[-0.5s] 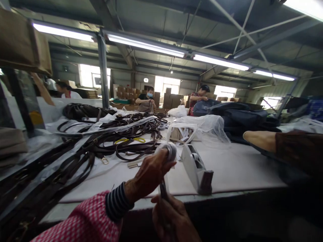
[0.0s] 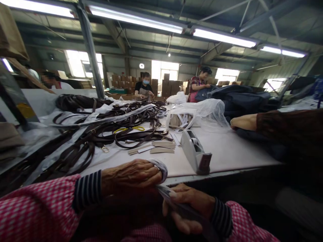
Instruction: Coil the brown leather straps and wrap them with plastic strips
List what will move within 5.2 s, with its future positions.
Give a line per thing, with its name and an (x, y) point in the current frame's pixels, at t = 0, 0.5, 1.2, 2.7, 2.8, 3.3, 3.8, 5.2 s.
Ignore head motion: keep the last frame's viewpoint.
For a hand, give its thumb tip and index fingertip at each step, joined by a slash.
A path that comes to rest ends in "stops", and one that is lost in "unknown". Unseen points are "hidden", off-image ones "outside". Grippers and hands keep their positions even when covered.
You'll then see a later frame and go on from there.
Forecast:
brown leather strap in plastic sleeve: (159, 173) (151, 205) (143, 140) (158, 166) (158, 166) (153, 165) (153, 166) (130, 148)
left hand: (159, 188)/(159, 184) (148, 197)/(140, 209) (145, 126)/(149, 131) unknown
right hand: (170, 193)/(165, 215) (184, 199)/(179, 180) (143, 167)/(134, 174) (157, 171)/(157, 163) (157, 170)/(157, 163) (156, 170)/(157, 169) (154, 171)/(155, 169) (160, 146)/(159, 149)

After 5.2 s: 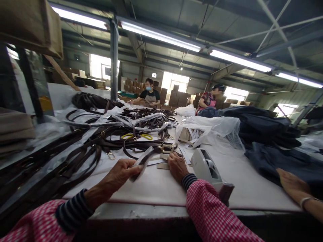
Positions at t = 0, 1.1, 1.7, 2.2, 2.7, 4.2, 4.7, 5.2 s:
brown leather strap in plastic sleeve: (142, 161) (158, 181) (166, 183) (165, 192) (163, 185) (166, 180) (165, 182) (164, 183)
beige wrapping strip: hidden (175, 203) hidden hidden hidden hidden (163, 188) (167, 188)
left hand: (145, 166)/(136, 176) (159, 171)/(160, 181) (164, 195)/(165, 194) (163, 185)/(166, 188) (165, 194)/(167, 180) (166, 189)/(166, 192) (165, 194)/(165, 186) (166, 194)/(164, 186)
right hand: (169, 161)/(168, 164) (184, 216)/(176, 219) (167, 201)/(166, 205) (166, 192)/(168, 193) (164, 192)/(165, 193) (171, 198)/(163, 190) (173, 208)/(163, 186) (178, 200)/(172, 183)

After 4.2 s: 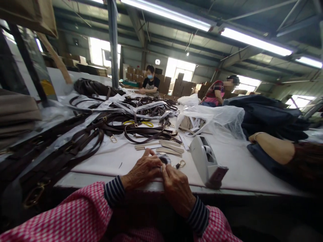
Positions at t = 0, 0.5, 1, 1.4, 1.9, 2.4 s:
brown leather strap in plastic sleeve: (164, 162) (163, 163) (161, 164) (159, 160) (162, 153) hidden
beige wrapping strip: hidden (160, 168) (164, 168) (161, 164) (164, 161) hidden
left hand: (163, 169)/(163, 171) (161, 173)/(162, 167) (163, 173)/(161, 167) (162, 167)/(160, 164) (159, 162)/(163, 162) unknown
right hand: (167, 177)/(160, 170) (168, 185)/(161, 166) (173, 178)/(168, 164) (231, 162)/(227, 159) (221, 163)/(223, 167) (224, 175)/(224, 182)

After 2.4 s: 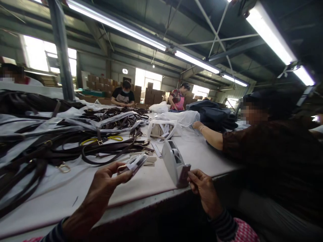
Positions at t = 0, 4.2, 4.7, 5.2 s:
brown leather strap in plastic sleeve: (107, 122) (98, 119) (107, 165) (135, 182)

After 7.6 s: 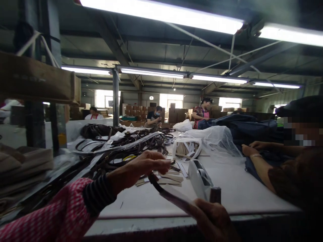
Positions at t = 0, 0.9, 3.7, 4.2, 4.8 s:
brown leather strap in plastic sleeve: (174, 198) (189, 189) hidden (166, 193) (158, 207)
left hand: (172, 159)/(168, 167) (176, 209)/(175, 223) (161, 204)/(159, 205) (165, 174)/(170, 200) (159, 219)/(158, 221)
right hand: (192, 203)/(203, 226) (207, 182)/(199, 178) unknown

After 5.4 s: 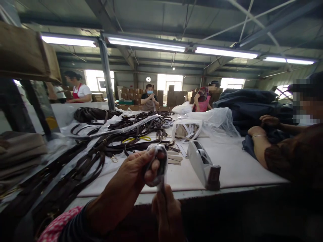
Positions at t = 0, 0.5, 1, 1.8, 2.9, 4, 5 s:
brown leather strap in plastic sleeve: (157, 165) (156, 181) (151, 183) (156, 178) (147, 175) (149, 170) (137, 170)
left hand: (159, 151)/(164, 160) (160, 193)/(157, 191) (157, 202)/(147, 195) (155, 187)/(164, 184) (145, 185)/(149, 180) (150, 178)/(150, 178) (143, 164)/(138, 172)
right hand: (158, 193)/(153, 190) (165, 211)/(158, 201) (168, 189)/(166, 190) (160, 182)/(160, 182) unknown

